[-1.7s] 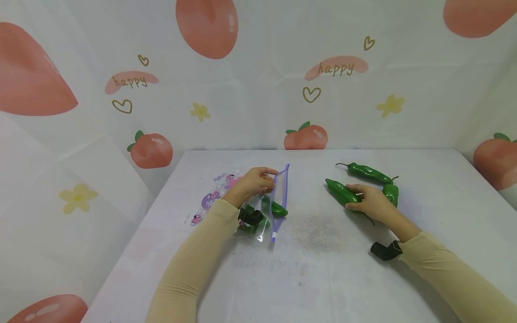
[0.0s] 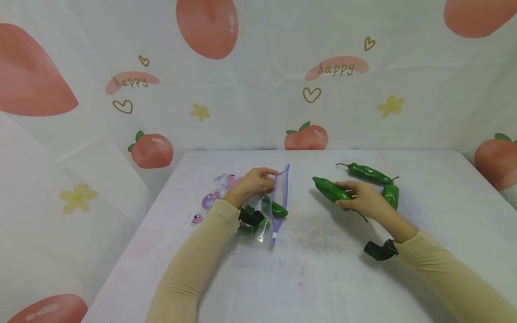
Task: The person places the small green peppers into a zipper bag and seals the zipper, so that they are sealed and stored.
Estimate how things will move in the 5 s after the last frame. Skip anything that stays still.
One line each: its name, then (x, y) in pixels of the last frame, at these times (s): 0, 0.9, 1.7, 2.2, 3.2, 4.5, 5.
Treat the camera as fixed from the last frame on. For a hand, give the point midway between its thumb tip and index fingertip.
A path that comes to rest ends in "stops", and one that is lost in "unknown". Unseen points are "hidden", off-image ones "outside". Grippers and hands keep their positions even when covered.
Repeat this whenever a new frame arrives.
green pepper: (333, 191) (321, 193) (311, 203) (305, 208) (296, 214) (289, 213) (287, 212)
right hand: (334, 194) (324, 196) (313, 204) (307, 210) (299, 216) (294, 217) (294, 216)

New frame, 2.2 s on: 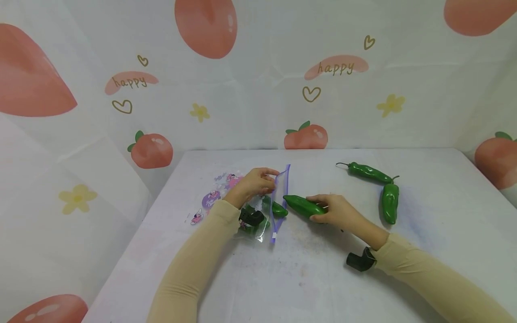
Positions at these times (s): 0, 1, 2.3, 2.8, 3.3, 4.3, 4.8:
green pepper: (305, 207) (296, 214) (289, 213) (287, 211) (284, 211) (278, 213) (275, 213)
right hand: (307, 209) (299, 215) (294, 217) (294, 216) (293, 215) (289, 215) (286, 214)

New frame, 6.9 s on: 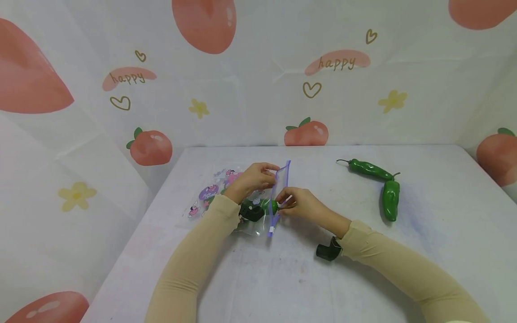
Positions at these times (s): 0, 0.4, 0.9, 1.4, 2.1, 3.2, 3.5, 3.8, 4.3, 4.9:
right hand: (277, 209) (278, 211) (278, 214) (278, 216) (279, 215) (281, 212) (282, 211) (286, 206) (301, 192) (315, 178)

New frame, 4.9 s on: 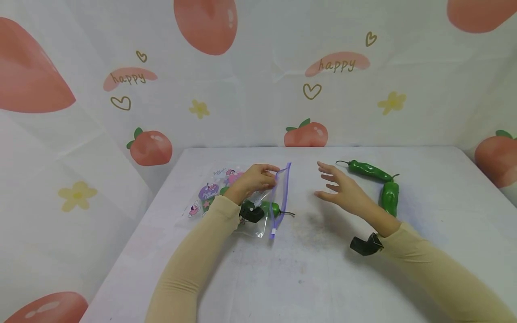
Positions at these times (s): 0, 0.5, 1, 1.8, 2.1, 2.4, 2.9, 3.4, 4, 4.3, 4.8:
green pepper: (390, 199) (390, 199) (390, 199) (390, 199) (390, 199) (390, 201) (390, 201) (389, 197) (377, 198) (373, 198) (371, 196)
right hand: (315, 179) (326, 179) (344, 179) (374, 178) (380, 180) (384, 187) (387, 194) (391, 199) (384, 205) (382, 204) (379, 203)

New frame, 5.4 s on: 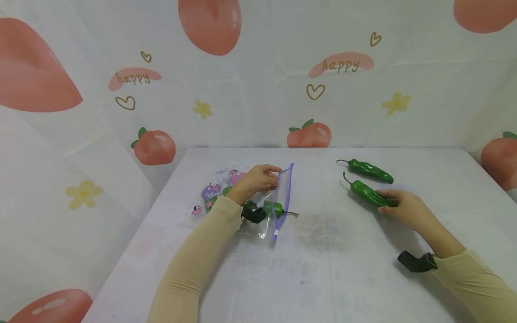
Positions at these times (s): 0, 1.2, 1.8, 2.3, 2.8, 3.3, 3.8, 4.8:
green pepper: (370, 195) (358, 195) (348, 198) (340, 201) (331, 209) (321, 215) (315, 218) (306, 218)
right hand: (378, 202) (363, 201) (353, 204) (346, 208) (336, 214) (327, 220) (321, 223) (310, 224)

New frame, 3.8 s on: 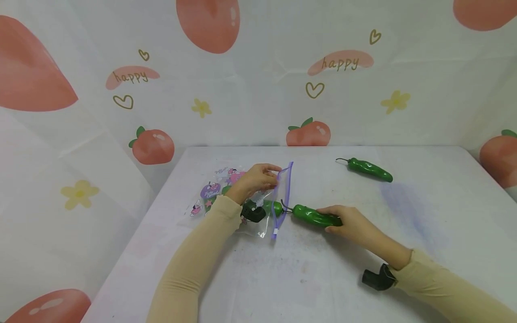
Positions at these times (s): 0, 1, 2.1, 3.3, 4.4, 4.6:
green pepper: (314, 217) (306, 217) (296, 216) (291, 214) (286, 211) (285, 211)
right hand: (320, 222) (310, 223) (300, 220) (294, 215) (295, 210) (295, 210)

